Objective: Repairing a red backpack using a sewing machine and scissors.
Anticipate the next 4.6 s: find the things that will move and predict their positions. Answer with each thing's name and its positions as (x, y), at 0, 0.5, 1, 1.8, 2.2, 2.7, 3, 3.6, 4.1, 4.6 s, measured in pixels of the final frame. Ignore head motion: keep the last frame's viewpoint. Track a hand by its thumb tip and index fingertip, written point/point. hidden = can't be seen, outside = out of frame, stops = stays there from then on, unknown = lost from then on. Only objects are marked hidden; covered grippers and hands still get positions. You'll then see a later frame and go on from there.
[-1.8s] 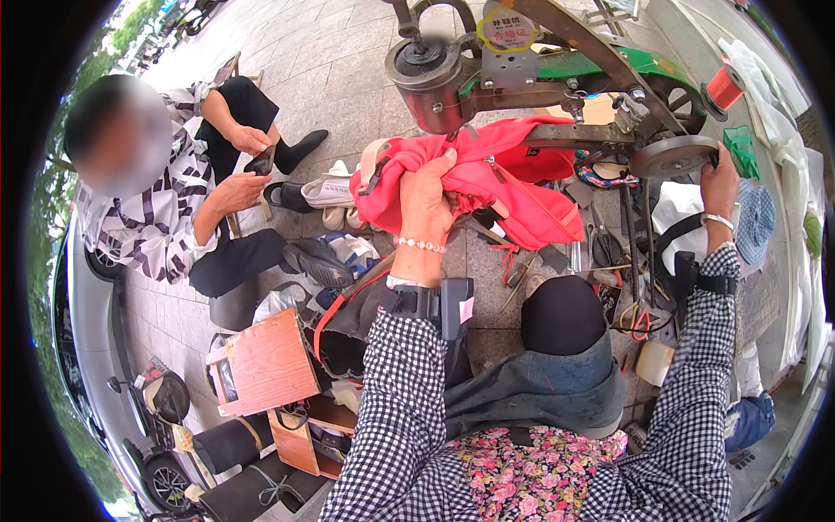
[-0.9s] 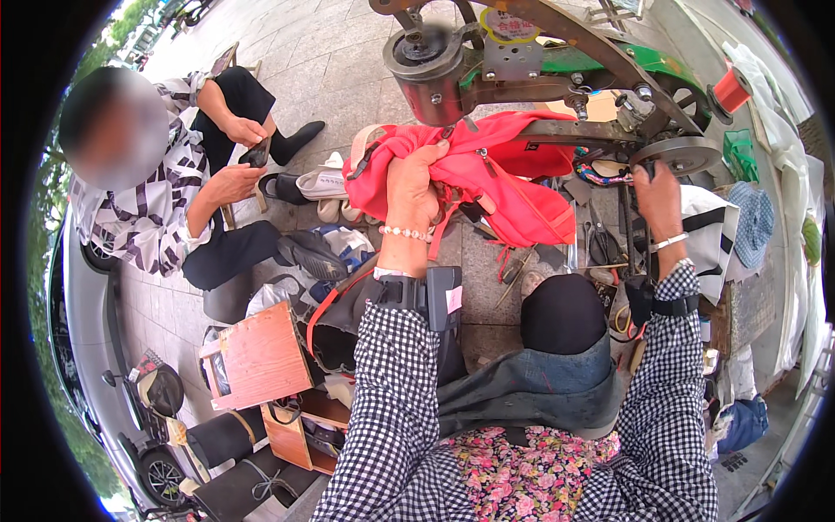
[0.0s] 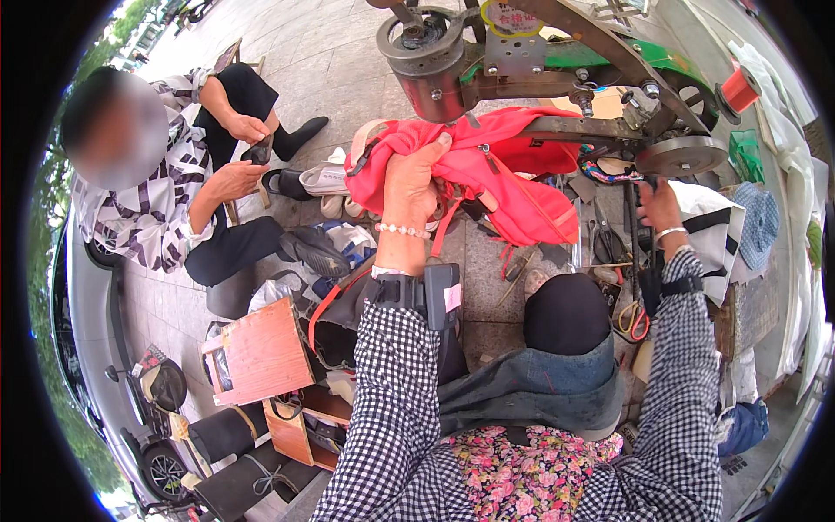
left hand: (454, 133)/(449, 125) (452, 129)/(448, 123) (471, 129)/(458, 140) (469, 126)/(459, 146) (455, 141)/(454, 148) (450, 141)/(446, 142) (453, 142)/(450, 142) (450, 139)/(443, 141) stops
right hand: (651, 188)/(655, 192) (688, 181)/(694, 176) (637, 178)/(647, 177) (638, 178)/(647, 179) (638, 179)/(646, 178) (650, 167)/(658, 167) (702, 157)/(716, 150) (662, 168)/(668, 166) (661, 165)/(664, 169) (649, 170)/(659, 171)

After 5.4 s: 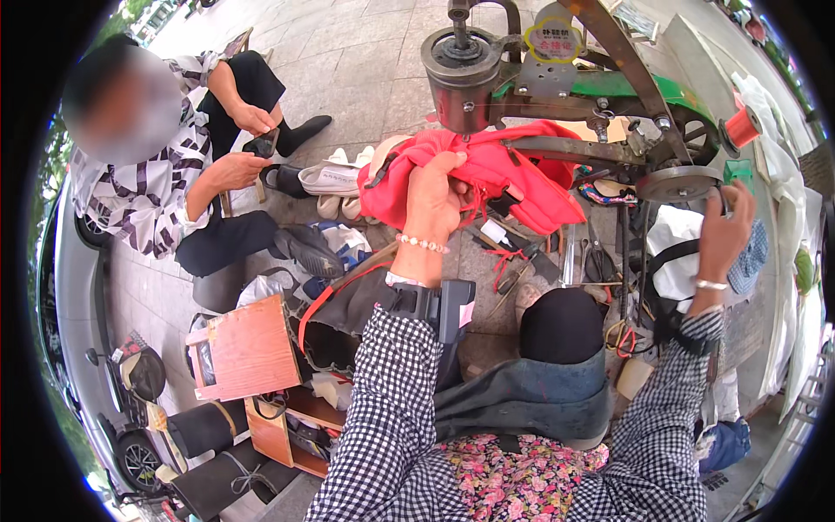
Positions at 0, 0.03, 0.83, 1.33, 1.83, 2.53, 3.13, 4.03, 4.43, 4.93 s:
red backpack: (478, 170) (473, 170) (449, 164) (457, 168) (467, 171) (462, 172) (476, 170) (473, 174) (480, 170) (483, 169)
right hand: (710, 194)/(720, 188) (692, 194)/(700, 187) (483, 150)/(497, 136) (480, 144)/(499, 137) (475, 153)/(497, 136) (475, 149)/(491, 134) (700, 208)/(715, 194) (673, 194)/(679, 189) (653, 207)/(659, 208) (663, 206)/(667, 206)

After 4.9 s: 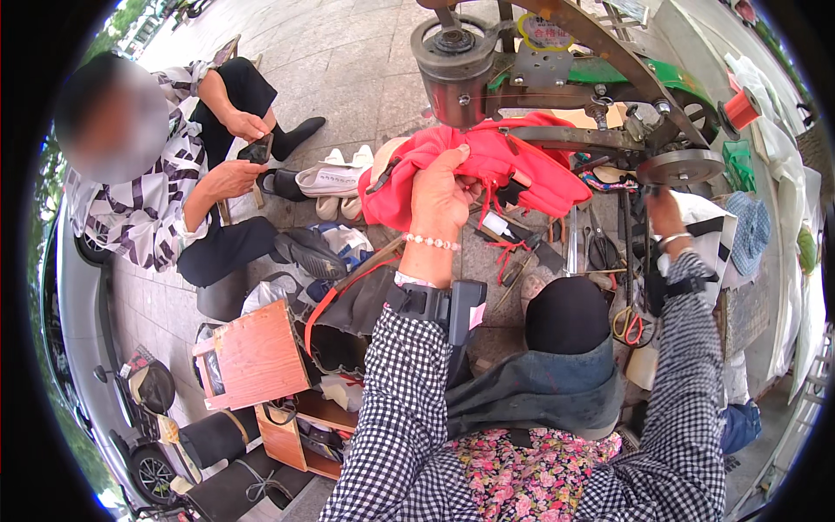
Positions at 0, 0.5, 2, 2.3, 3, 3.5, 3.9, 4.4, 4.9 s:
red backpack: (478, 164) (484, 161) (485, 159) (467, 168) (496, 170) (496, 170) (496, 170) (498, 166) (491, 168)
left hand: (463, 146)/(459, 150) (468, 143)/(463, 148) (482, 137)/(478, 153) (465, 143)/(461, 162) (427, 124)/(417, 110) (508, 175)/(478, 127) (483, 181)/(465, 143) (418, 141)/(419, 132) (424, 140)/(430, 134)
right hand: (660, 190)/(664, 190) (663, 199)/(669, 188) (681, 198)/(687, 190) (702, 175)/(701, 173) (628, 187)/(640, 182) stops

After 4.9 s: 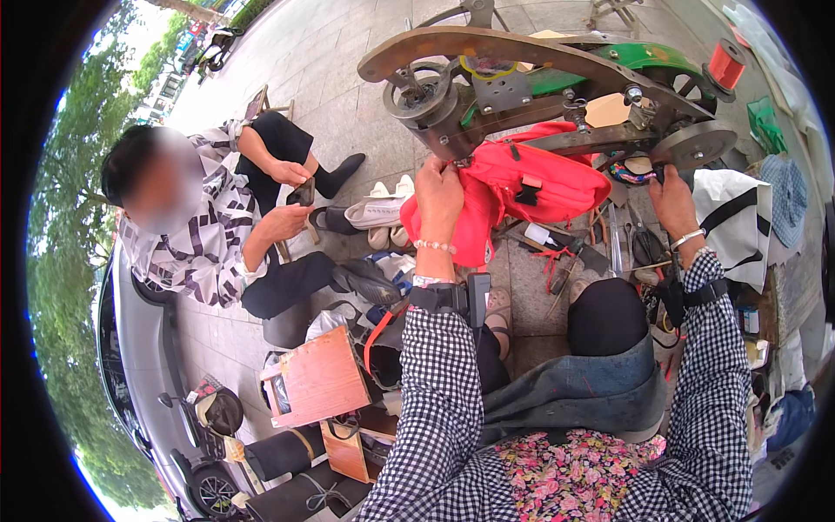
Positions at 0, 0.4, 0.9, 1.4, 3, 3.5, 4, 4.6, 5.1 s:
red backpack: (498, 187) (502, 182) (503, 175) (502, 176) (497, 175) (494, 175) (494, 177) (483, 182) (482, 182)
left hand: (450, 165)/(455, 158) (448, 165)/(454, 153) (449, 169)/(456, 154) (460, 166)/(466, 153) (444, 160)/(447, 147) (443, 161)/(446, 147) (440, 158)/(446, 166) (435, 160)/(438, 171) (432, 161)/(433, 171)
right hand: (654, 180)/(664, 171) (659, 165)/(668, 160) (717, 145)/(728, 132) (701, 176)/(700, 173) (716, 149)/(726, 133) (656, 181)/(661, 185) (658, 182)/(664, 182) (691, 151)/(693, 158) (687, 154)/(687, 159)

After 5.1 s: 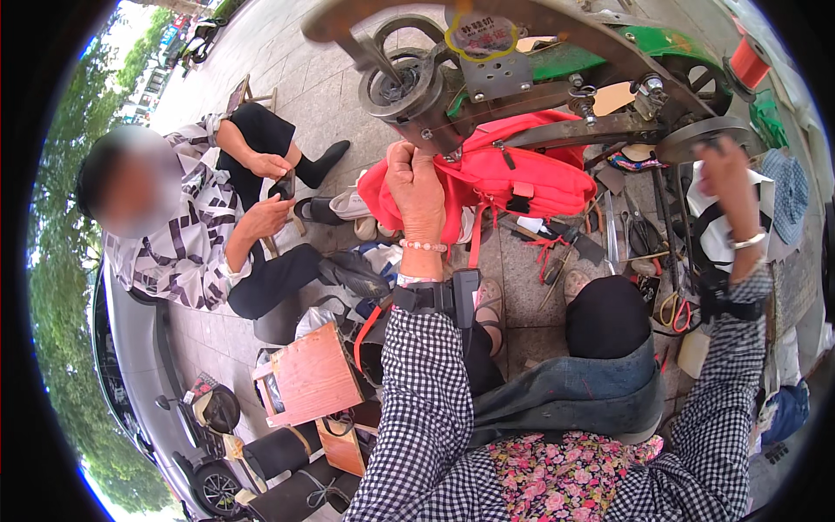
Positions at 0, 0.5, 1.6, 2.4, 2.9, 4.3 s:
left hand: (425, 146)/(426, 157) (429, 147)/(433, 158) (430, 161)/(434, 151) (440, 147)/(449, 143) (437, 149)/(450, 138) (439, 150)/(451, 136)
right hand: (699, 148)/(698, 153) (686, 156)/(690, 161) (657, 172)/(662, 167) (730, 150)/(744, 137) (667, 179)/(670, 180) (718, 167)/(720, 168)

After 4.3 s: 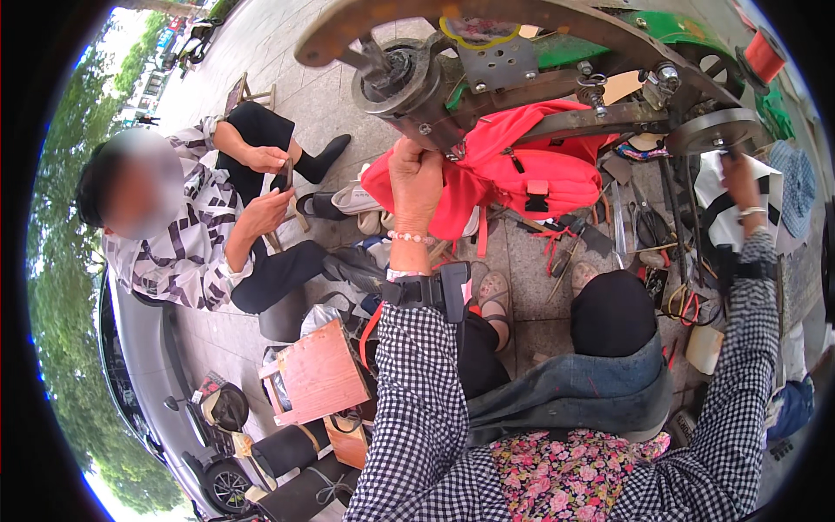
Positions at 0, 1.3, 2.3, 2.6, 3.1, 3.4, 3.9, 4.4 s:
red backpack: (485, 167) (466, 213) stops
sewing machine hand crank wheel: (714, 130) (703, 127) stops
left hand: (428, 150)/(440, 134) (494, 159)/(410, 122) (453, 135)/(421, 111) (441, 111)/(438, 111) (446, 110)/(436, 115) (438, 121)/(423, 109) (448, 138)/(437, 114) (383, 148)/(373, 152)
right hand: (716, 154)/(718, 155) (659, 158)/(667, 160) stops

